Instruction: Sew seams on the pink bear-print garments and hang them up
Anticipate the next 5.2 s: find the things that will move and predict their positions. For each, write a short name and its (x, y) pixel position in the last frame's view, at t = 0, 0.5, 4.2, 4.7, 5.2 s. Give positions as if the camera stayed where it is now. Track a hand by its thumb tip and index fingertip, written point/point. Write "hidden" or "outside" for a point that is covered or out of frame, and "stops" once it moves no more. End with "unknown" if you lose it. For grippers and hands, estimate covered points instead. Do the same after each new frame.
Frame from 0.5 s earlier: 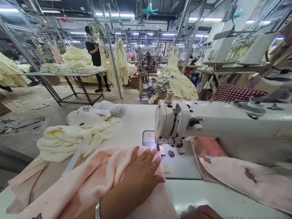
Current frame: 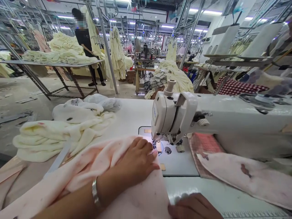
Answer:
pink bear-print garment: (100, 170) (101, 176) (88, 218) outside (97, 189)
left hand: (159, 162)/(157, 152) (168, 211)/(165, 188) (128, 143)/(133, 152) (94, 150)/(93, 147) (143, 149)/(146, 151)

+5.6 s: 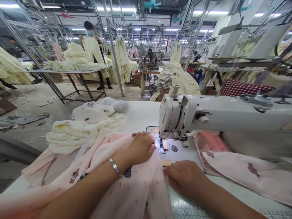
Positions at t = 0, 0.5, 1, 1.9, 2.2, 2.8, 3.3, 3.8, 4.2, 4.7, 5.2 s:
pink bear-print garment: (114, 182) (117, 185) (108, 171) (111, 161) (113, 160) (120, 156) (117, 154) (111, 137) (116, 145) (114, 151) (116, 149)
left hand: (152, 146)/(151, 148) (155, 147)/(153, 147) (160, 184)/(161, 167) (166, 168)/(164, 155) (160, 166)/(158, 170) (160, 151)/(159, 151) (151, 143)/(156, 141) (156, 128)/(160, 123) (158, 169)/(156, 172) (156, 175)/(161, 169) (161, 165)/(162, 152)
right hand: (173, 170)/(168, 175) (171, 169)/(166, 172) (166, 156)/(163, 156) (177, 144)/(176, 144) (171, 171)/(166, 166) (166, 165)/(161, 162) (164, 165)/(169, 164) (178, 144)/(174, 147) (168, 165)/(161, 162) (169, 173)/(165, 176) (168, 168)/(168, 172)

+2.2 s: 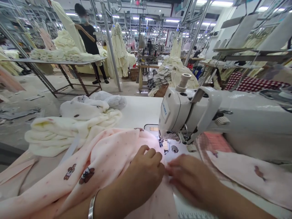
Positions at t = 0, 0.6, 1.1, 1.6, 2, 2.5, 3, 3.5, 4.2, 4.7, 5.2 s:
pink bear-print garment: (105, 164) (114, 158) (110, 156) (103, 136) (108, 146) (107, 152) (109, 150) (107, 144) (113, 141) (114, 138) (103, 155)
left hand: (160, 169)/(157, 174) (159, 152)/(158, 152) (150, 143)/(155, 141) (155, 125)/(160, 121) (157, 174)/(156, 177) (154, 180)/(160, 172) (161, 169)/(162, 153) (160, 151)/(160, 144) (159, 157)/(158, 161) (161, 149)/(159, 152) unknown
right hand: (172, 175)/(166, 169) (166, 168)/(160, 164) (163, 168)/(169, 166) (180, 144)/(174, 147) (168, 168)/(161, 164) (170, 178)/(165, 180) (169, 171)/(168, 176) (166, 158)/(162, 157) (172, 148)/(167, 154) (173, 147)/(170, 147) (172, 157)/(167, 155)

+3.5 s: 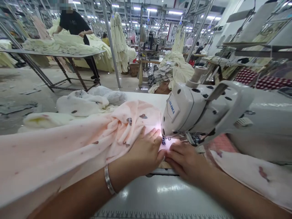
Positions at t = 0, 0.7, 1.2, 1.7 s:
pink bear-print garment: (107, 143) (113, 140) (114, 137) (103, 155)
left hand: (163, 151)/(162, 144) (161, 158)/(161, 161) (164, 148)/(161, 152) unknown
right hand: (169, 159)/(164, 157) (176, 149)/(170, 154) (176, 147)/(172, 147) (175, 158)/(170, 155)

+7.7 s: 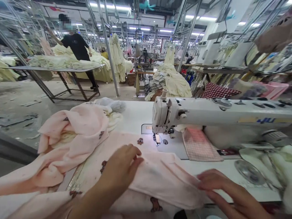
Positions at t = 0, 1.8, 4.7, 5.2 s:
pink bear-print garment: (84, 158) (84, 158) (111, 154) (113, 152)
curved pink fabric piece: (167, 178) (141, 178) (163, 173) (162, 170)
left hand: (137, 157)/(138, 156) (146, 134)/(148, 138) (157, 172)/(158, 158) (157, 171)/(158, 154)

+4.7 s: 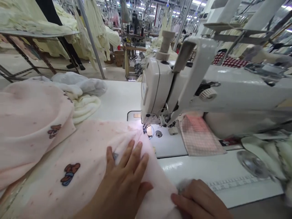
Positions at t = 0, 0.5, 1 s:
pink bear-print garment: (73, 161) (77, 157) (55, 141)
curved pink fabric piece: (155, 179) (155, 176) (128, 159)
left hand: (147, 180)/(149, 158) (147, 178)/(149, 153) (136, 142)/(139, 126)

